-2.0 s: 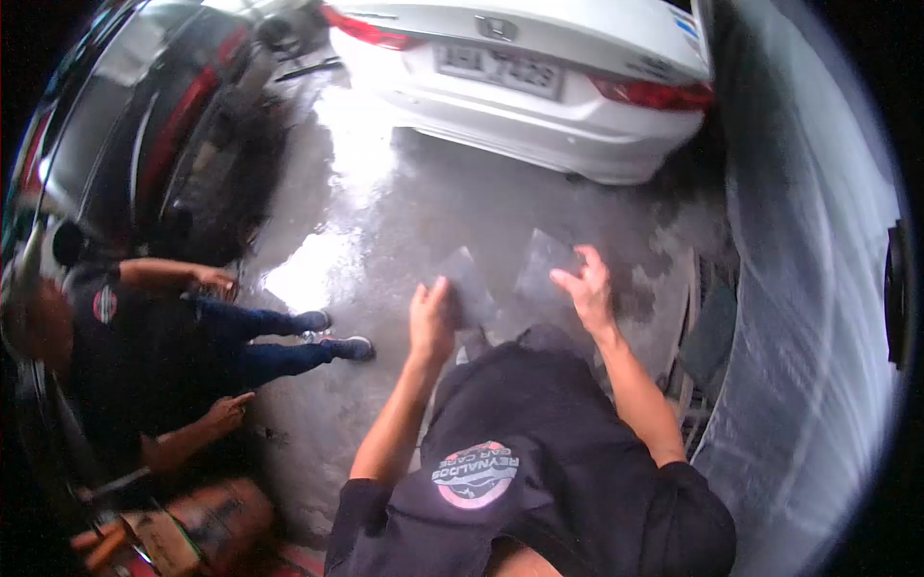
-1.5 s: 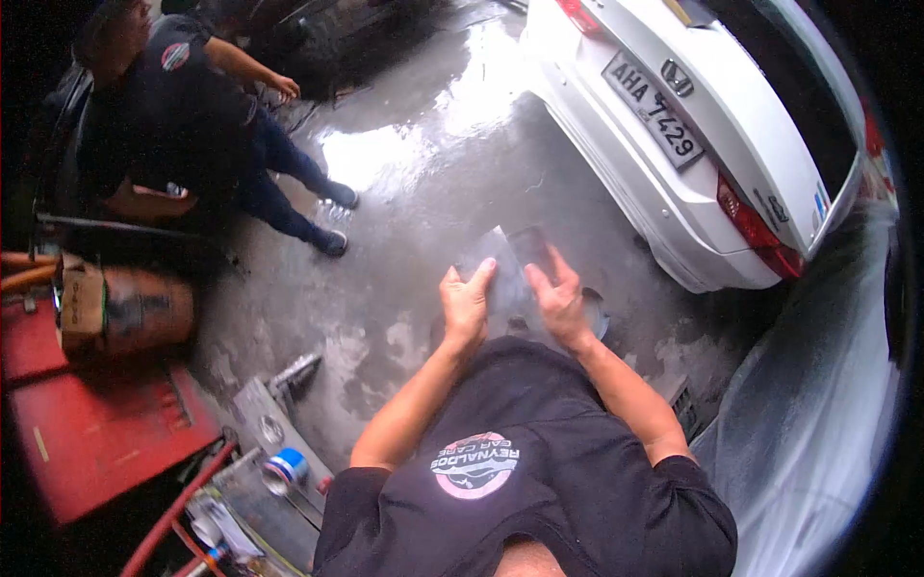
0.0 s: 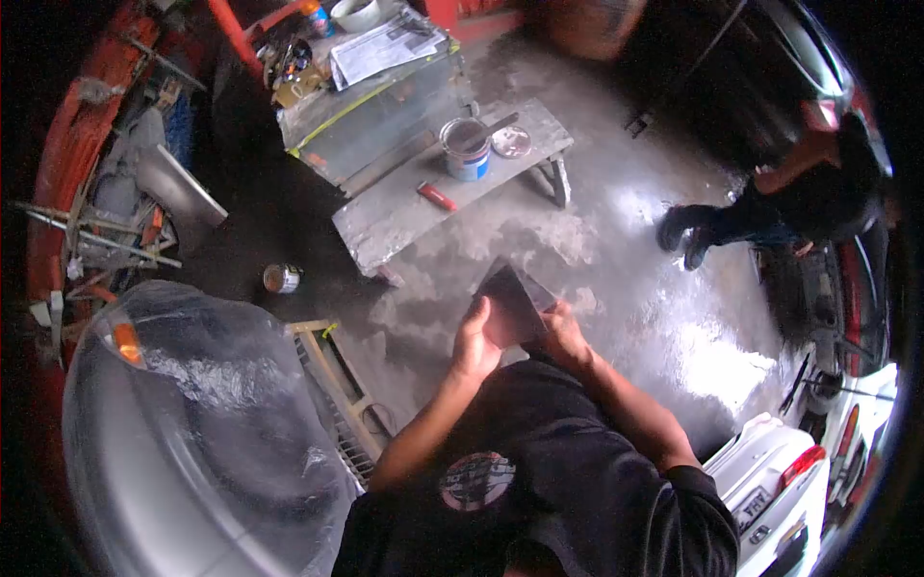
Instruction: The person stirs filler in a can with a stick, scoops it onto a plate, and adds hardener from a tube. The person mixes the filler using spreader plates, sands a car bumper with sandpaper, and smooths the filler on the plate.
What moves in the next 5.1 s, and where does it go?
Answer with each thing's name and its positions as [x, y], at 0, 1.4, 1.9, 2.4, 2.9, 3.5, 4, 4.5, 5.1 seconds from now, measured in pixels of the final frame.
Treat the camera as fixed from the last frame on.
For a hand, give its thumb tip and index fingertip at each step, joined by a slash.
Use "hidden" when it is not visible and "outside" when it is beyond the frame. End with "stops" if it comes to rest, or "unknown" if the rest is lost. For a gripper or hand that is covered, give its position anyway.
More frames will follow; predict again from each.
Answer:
metal spreader plate: [505, 307] [403, 152] [376, 151] [406, 141] [398, 155] [385, 168] [392, 152] [408, 141] [430, 85]
metal spreader plate: [536, 293] [395, 137] [372, 134] [400, 125] [395, 139] [379, 151] [387, 135] [402, 125] hidden
long flat stirring stick: [491, 128] [480, 125] [491, 125] [505, 104] [477, 119] [486, 137] [503, 134] [513, 101] [495, 83]
left hand: [486, 295]/[509, 289] [392, 140]/[396, 143] [368, 137]/[371, 140] [400, 128]/[404, 130] [392, 143]/[397, 147] [376, 156]/[380, 160] [384, 140]/[389, 142] [402, 128]/[407, 131] [415, 71]/[427, 76]
right hand: [527, 314]/[520, 298] [486, 111]/[486, 114] [509, 109]/[506, 118] [535, 82]/[534, 91] [481, 112]/[478, 108] [500, 120]/[497, 128] [528, 123]/[523, 128] [550, 83]/[544, 89] [543, 58]/[539, 64]

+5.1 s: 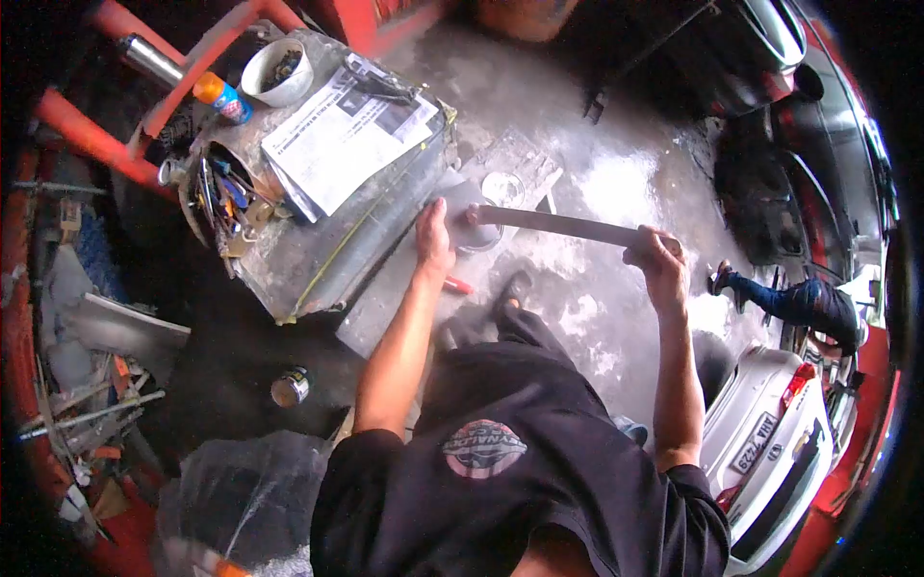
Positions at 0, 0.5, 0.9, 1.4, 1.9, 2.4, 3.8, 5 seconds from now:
metal spreader plate: [462, 213] [448, 201] [460, 195] [471, 192] [480, 185] [467, 175] [423, 274] [426, 296]
long flat stirring stick: [569, 226] [539, 223] [548, 236] [563, 242] [570, 240] [585, 204] [546, 209] [500, 213]
red hardener tube: [456, 284] [456, 284] [456, 284] [456, 284] [456, 284] [456, 284] [456, 284] [500, 268]
left hand: [436, 195]/[448, 192] [425, 189]/[442, 181] [434, 184]/[442, 176] [440, 182]/[449, 178] [446, 178]/[455, 175] [438, 174]/[445, 165] [398, 267]/[412, 255] [403, 280]/[413, 276]
right hand: [656, 234]/[640, 226] [623, 273]/[613, 257] [632, 308]/[621, 287] [653, 310]/[640, 295] [668, 313]/[656, 300] [703, 280]/[691, 258] [599, 209]/[592, 203] [505, 266]/[495, 276]

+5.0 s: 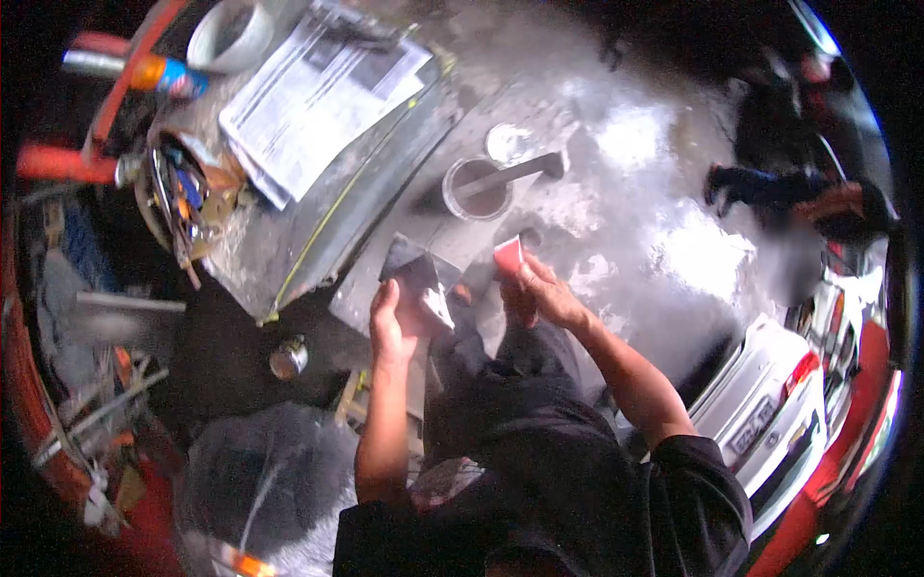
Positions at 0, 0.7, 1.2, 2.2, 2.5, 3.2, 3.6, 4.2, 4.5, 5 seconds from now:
metal spreader plate: [420, 296] [579, 329] [630, 373] [663, 419] [663, 415] [665, 405] [672, 407] [670, 401] [669, 397] [665, 390]
metal spreader plate: [406, 257] [604, 288] [652, 337] [688, 389] [689, 384] [690, 374] [697, 378] [696, 370] [695, 365] [692, 355]
red hardener tube: [513, 271] [681, 428] [695, 472] [697, 475] [701, 473] [705, 463] [709, 459] [711, 450] [711, 446] [714, 440]
left hand: [391, 279]/[404, 271] [584, 291]/[583, 284] [638, 349]/[635, 335] [676, 391]/[679, 398] [677, 387]/[679, 393] [678, 379]/[681, 383] [685, 381]/[687, 385] [684, 374]/[686, 380] [682, 370]/[684, 376] [680, 361]/[682, 365]
right hand: [518, 263]/[505, 270] [690, 375]/[663, 364] [689, 431]/[684, 414] [690, 435]/[683, 426] [699, 432]/[688, 426] [692, 428]/[689, 421] [694, 423]/[690, 416] [695, 413]/[688, 406] [695, 409]/[686, 400] [695, 401]/[686, 393]

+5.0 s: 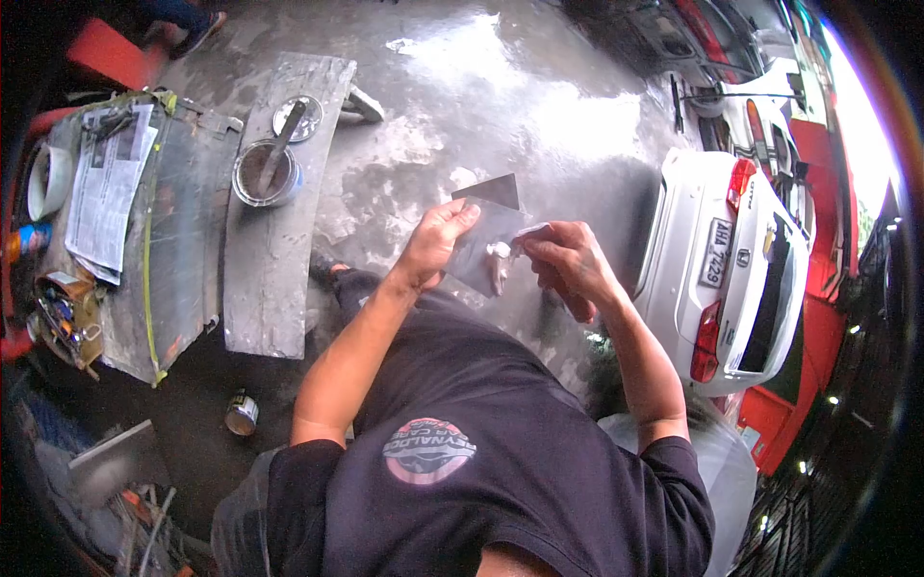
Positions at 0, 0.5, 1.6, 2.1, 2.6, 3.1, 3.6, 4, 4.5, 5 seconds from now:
metal spreader plate: [485, 247] [455, 234] [280, 290] [464, 218] [631, 170] [690, 105] [715, 81] [720, 114] [742, 130] [735, 117]
metal spreader plate: [495, 189] [460, 174] [268, 266] [499, 188] [665, 207] [712, 120] [711, 122] [737, 135] [746, 149] [758, 130]
red hardener tube: [557, 271] [520, 234] [259, 217] [386, 218] hidden hidden hidden hidden hidden hidden
left hand: [477, 204]/[494, 208] [438, 189]/[458, 191] [253, 289]/[263, 278] [435, 188]/[458, 184] [635, 144]/[639, 154] [699, 88]/[691, 103] [718, 68]/[714, 77] [723, 105]/[721, 109] [746, 123]/[740, 129] [739, 114]/[736, 116]
right hand: [533, 239]/[521, 237] [515, 224]/[507, 217] [284, 239]/[276, 230] [520, 194]/[513, 182] [667, 211]/[666, 199] [712, 134]/[713, 117] [709, 134]/[716, 121] [730, 143]/[740, 131] [743, 150]/[747, 142] [753, 130]/[761, 125]

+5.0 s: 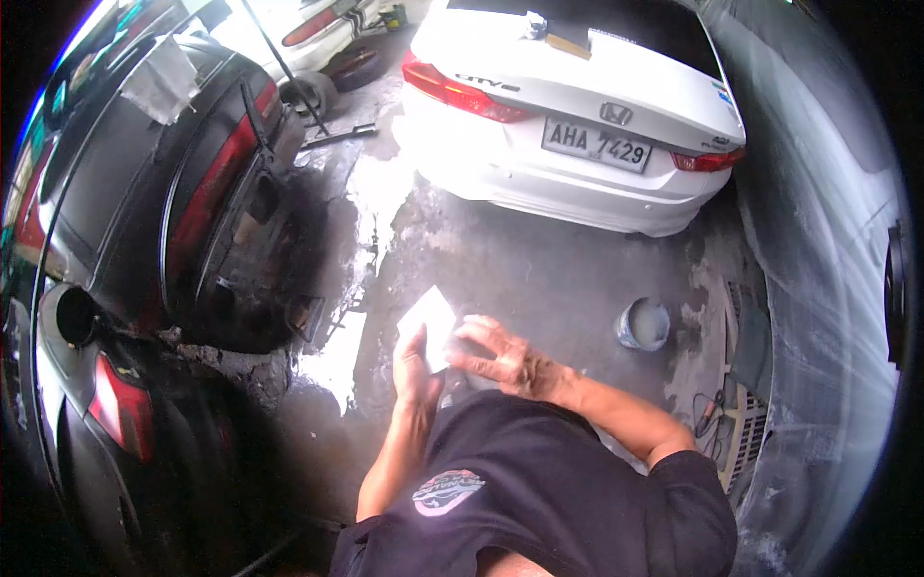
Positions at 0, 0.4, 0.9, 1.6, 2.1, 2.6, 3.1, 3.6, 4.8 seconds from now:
metal spreader plate: [430, 327] [378, 286] [350, 251] [384, 267] [391, 267] [397, 275] [396, 267] [393, 261] [377, 268]
metal spreader plate: [471, 346] [409, 267] [409, 273] [407, 267] [402, 275] [419, 269] [405, 277] [411, 268] [422, 301]
left hand: [416, 320]/[421, 312] [352, 264]/[372, 281] [332, 241]/[343, 259] [367, 248]/[383, 270] [374, 254]/[386, 254] [376, 252]/[384, 274] [382, 251]/[394, 256] [378, 245]/[396, 266] [351, 247]/[367, 266]
right hand: [481, 363]/[451, 343] [425, 291]/[398, 271] [431, 300]/[396, 277] [419, 286]/[396, 268] [422, 297]/[391, 270] [431, 288]/[409, 266] [423, 300]/[393, 277] [423, 292]/[404, 268] [432, 315]/[412, 300]

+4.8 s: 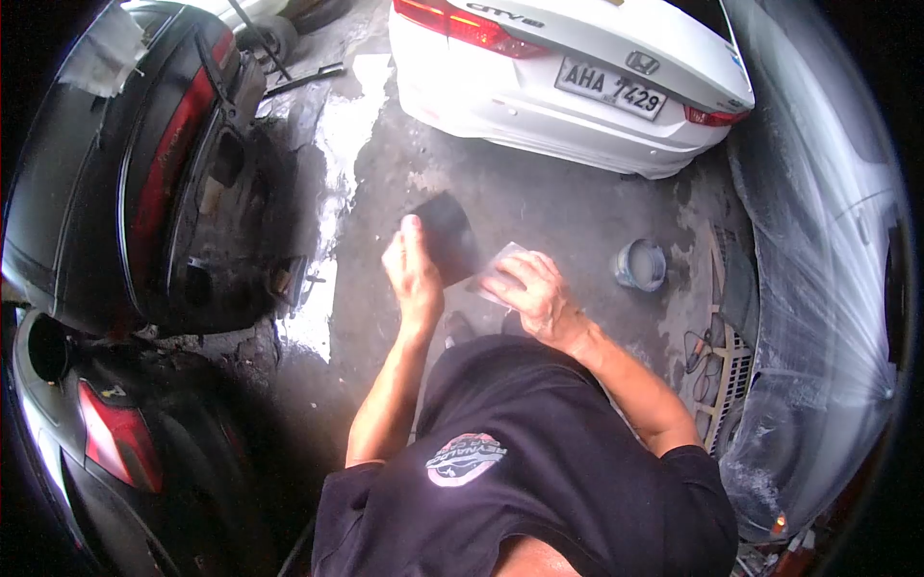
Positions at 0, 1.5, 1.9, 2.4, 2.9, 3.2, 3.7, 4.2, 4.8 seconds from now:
metal spreader plate: [443, 239] [462, 242] [453, 241] [449, 241] [431, 220] [452, 235] [454, 244] [458, 251] [467, 254]
metal spreader plate: [501, 276] [519, 254] [505, 244] [494, 246] [493, 239] [518, 257] [494, 256] [498, 263] [521, 265]
left hand: [406, 214]/[425, 236] [443, 226]/[453, 219] [444, 217]/[451, 215] [440, 221]/[447, 228] [409, 208]/[422, 205] [425, 221]/[438, 211] [440, 225]/[451, 222] [439, 230]/[457, 245] [441, 238]/[455, 229]
right hand: [514, 292]/[490, 276] [530, 278]/[503, 253] [522, 270]/[493, 250] [506, 281]/[482, 258] [526, 269]/[492, 248] [521, 282]/[507, 244] [510, 285]/[484, 267] [508, 296]/[480, 274] [529, 291]/[502, 269]

